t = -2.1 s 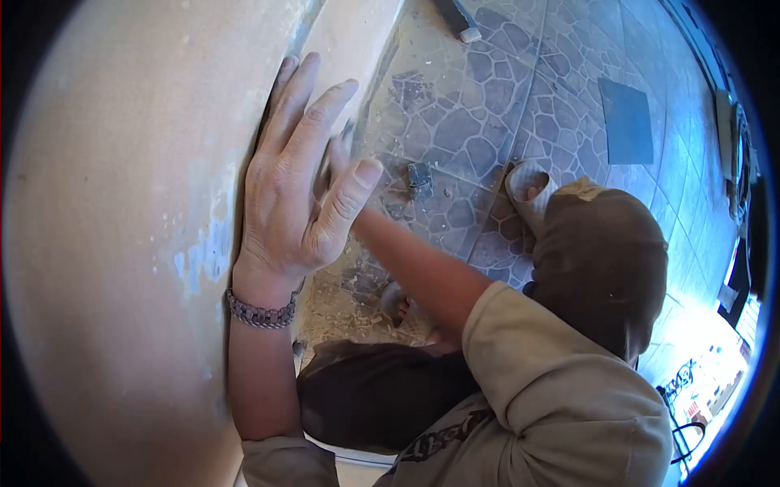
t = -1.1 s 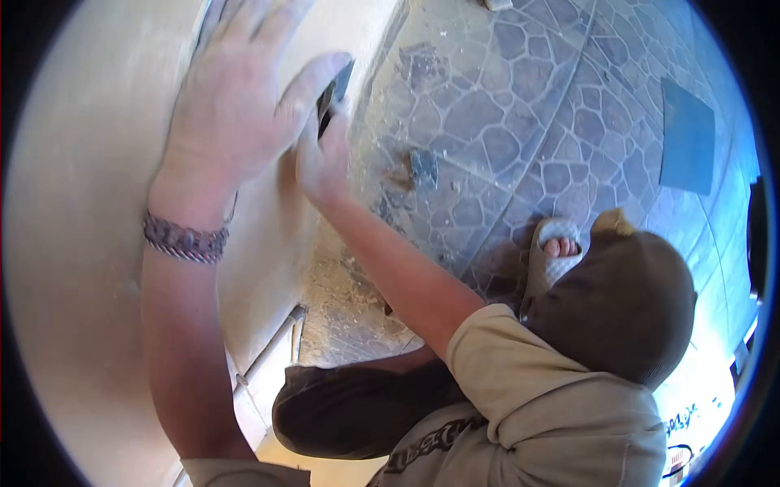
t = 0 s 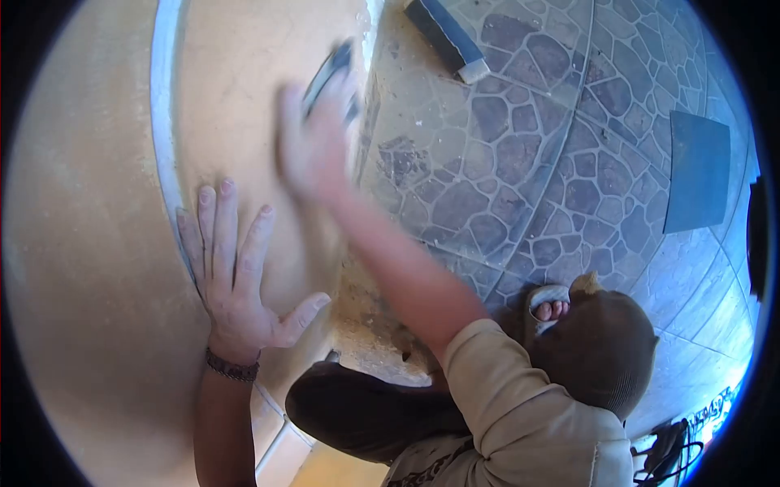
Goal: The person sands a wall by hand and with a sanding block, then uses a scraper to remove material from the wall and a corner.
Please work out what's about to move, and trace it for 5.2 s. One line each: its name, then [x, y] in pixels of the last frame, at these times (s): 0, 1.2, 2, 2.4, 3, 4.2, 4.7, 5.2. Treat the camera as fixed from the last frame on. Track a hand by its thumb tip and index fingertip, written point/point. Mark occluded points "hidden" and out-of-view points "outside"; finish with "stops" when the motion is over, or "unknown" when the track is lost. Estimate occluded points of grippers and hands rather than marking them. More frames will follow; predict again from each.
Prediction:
worn gray sandpaper piece: [331, 80] [422, 158] stops
wooden sanding block wrapped in dark sandpaper: [446, 38] [435, 28] [410, 66] [484, 100] [257, 75] outside [298, 76] outside
left hand: [322, 287]/[263, 204] [318, 277]/[258, 202] [311, 283]/[256, 221] [274, 203]/[236, 140] [291, 146]/[238, 38] [334, 161]/[246, 28] [344, 154]/[253, 19] [361, 141]/[271, 9]
right hand: [282, 98]/[340, 79] [437, 42]/[453, 17] [505, 56]/[378, 31] [544, 101]/[477, 71] [238, 73]/[270, 34] outside [290, 66]/[315, 44] [351, 6]/outside

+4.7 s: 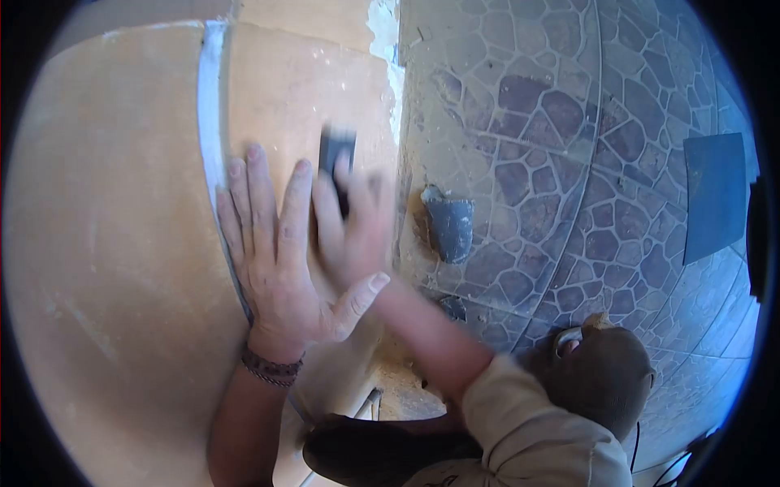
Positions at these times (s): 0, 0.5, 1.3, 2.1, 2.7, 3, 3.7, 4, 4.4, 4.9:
wooden sanding block wrapped in dark sandpaper: [335, 170] [396, 63] [302, 159] [300, 11] [261, 44] [249, 58] [295, 17] [348, 22] [374, 35] [276, 144]
left hand: [382, 270]/[293, 161] [394, 260]/[307, 155] [305, 164]/[250, 101] [114, 153]/[179, 89] [110, 147]/[181, 86] [98, 154]/[186, 86] [94, 150]/[185, 90] [101, 144]/[186, 90] [111, 137]/[200, 84] [105, 158]/[196, 81]
right hand: [328, 167]/[347, 143] [374, 93]/[390, 81] [300, 150]/[316, 121] [272, 58]/[291, 46] [250, 50]/[270, 37] [238, 64]/[249, 48] [283, 39]/[299, 30] [312, 45]/[328, 41] [351, 47]/[355, 54] [264, 136]/[280, 116]

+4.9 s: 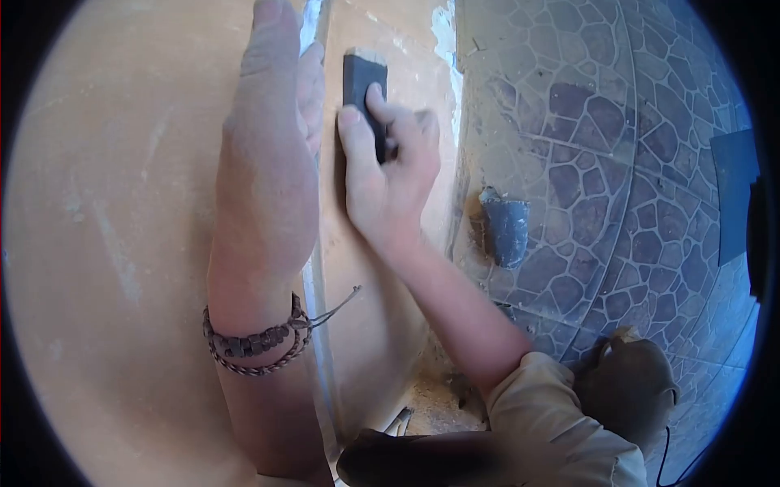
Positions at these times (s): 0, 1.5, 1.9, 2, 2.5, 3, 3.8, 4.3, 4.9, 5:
wooden sanding block wrapped in dark sandpaper: [364, 107] hidden hidden hidden [429, 63] [391, 18] [417, 35] [419, 38] [408, 43] [386, 55]
left hand: [241, 17]/[303, 26] [241, 11]/[296, 32] outside/[297, 28] [229, 6]/[294, 35] [188, 53]/[303, 37] unknown
right hand: [354, 97]/[370, 83] outside outside outside [437, 41]/[420, 38] [393, 25]/[407, 3] [403, 43]/[417, 18] [416, 48]/[431, 27] [406, 57]/[422, 36] [401, 60]/[416, 38]

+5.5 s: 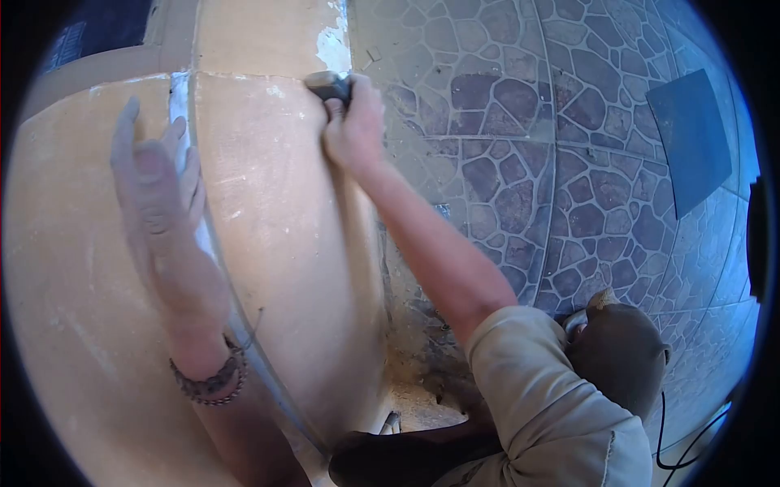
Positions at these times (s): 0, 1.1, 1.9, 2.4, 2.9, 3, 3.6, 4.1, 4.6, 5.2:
wooden sanding block wrapped in dark sandpaper: [335, 88] [313, 105] [312, 83] [149, 180] [307, 66] [247, 91] [327, 112] [239, 227] [330, 172] [224, 241]
left hand: [129, 153]/[145, 113] [318, 333]/[277, 301] [347, 342]/[302, 295] [350, 341]/[306, 294] [350, 342]/[306, 298] [350, 340]/[305, 297] [346, 342]/[307, 310] [346, 341]/[312, 314] [340, 348]/[317, 338] [342, 346]/[314, 322]
right hand: [322, 106]/[328, 85] [291, 120]/[295, 99] [303, 100]/[299, 87] [190, 134]/[164, 127] [296, 86]/[293, 69] [259, 114]/[241, 92] [319, 131]/[313, 119] [284, 209]/[266, 189] [330, 185]/[324, 160] [259, 220]/[232, 211]

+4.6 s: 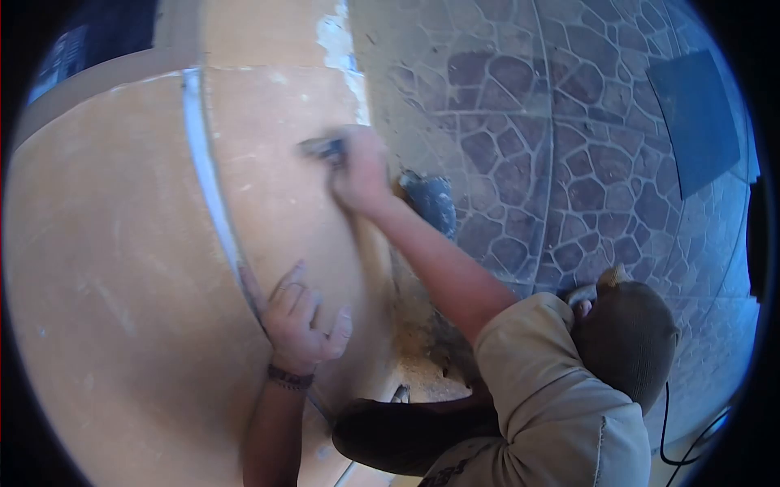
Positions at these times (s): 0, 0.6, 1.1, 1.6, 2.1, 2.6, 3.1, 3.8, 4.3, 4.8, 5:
wooden sanding block wrapped in dark sandpaper: [331, 149] [235, 212] [290, 104] [240, 168] [240, 188] [260, 267] [233, 180] [278, 275] [283, 154] [262, 78] [233, 157]
left hand: [340, 309]/[319, 300] [342, 308]/[317, 285] [337, 307]/[306, 284] [322, 322]/[251, 273] [327, 343]/[255, 315] [359, 375]/[313, 356] [365, 377]/[320, 352] [365, 377]/[320, 352] [366, 374]/[321, 349] [369, 373]/[326, 344] [369, 376]/[328, 346]
right hand: [333, 161]/[326, 138] [266, 193]/[242, 185] [290, 127]/[286, 107] [226, 165]/[252, 149] [222, 187]/[251, 168] [226, 233]/[247, 206] [206, 163]/[241, 138] [253, 246]/[271, 217] [268, 136]/[285, 125] [252, 73]/[266, 72] [225, 131]/[240, 124]

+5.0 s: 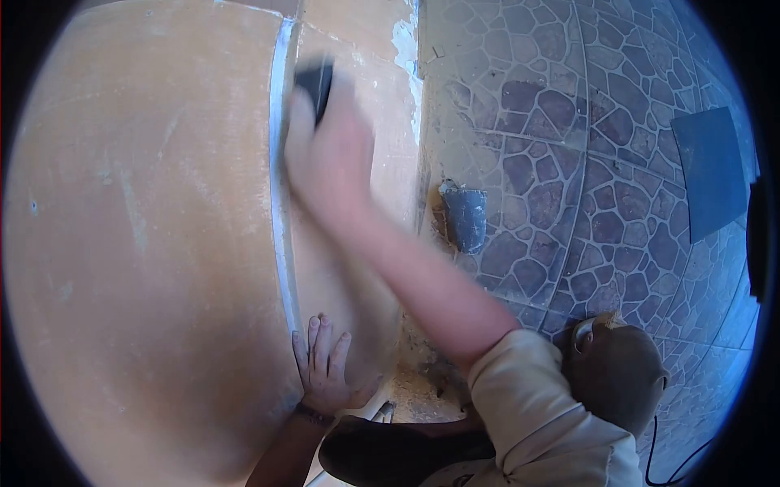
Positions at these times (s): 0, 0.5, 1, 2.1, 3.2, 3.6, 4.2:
wooden sanding block wrapped in dark sandpaper: [311, 107] [323, 66] [353, 65] [417, 102] [416, 130] [419, 131] [433, 124]
right hand: [314, 78]/[325, 81] [320, 39]/[326, 45] [340, 66]/[356, 67] [413, 82]/[427, 88] [408, 112]/[416, 115] [411, 114]/[419, 114] [416, 108]/[426, 107]

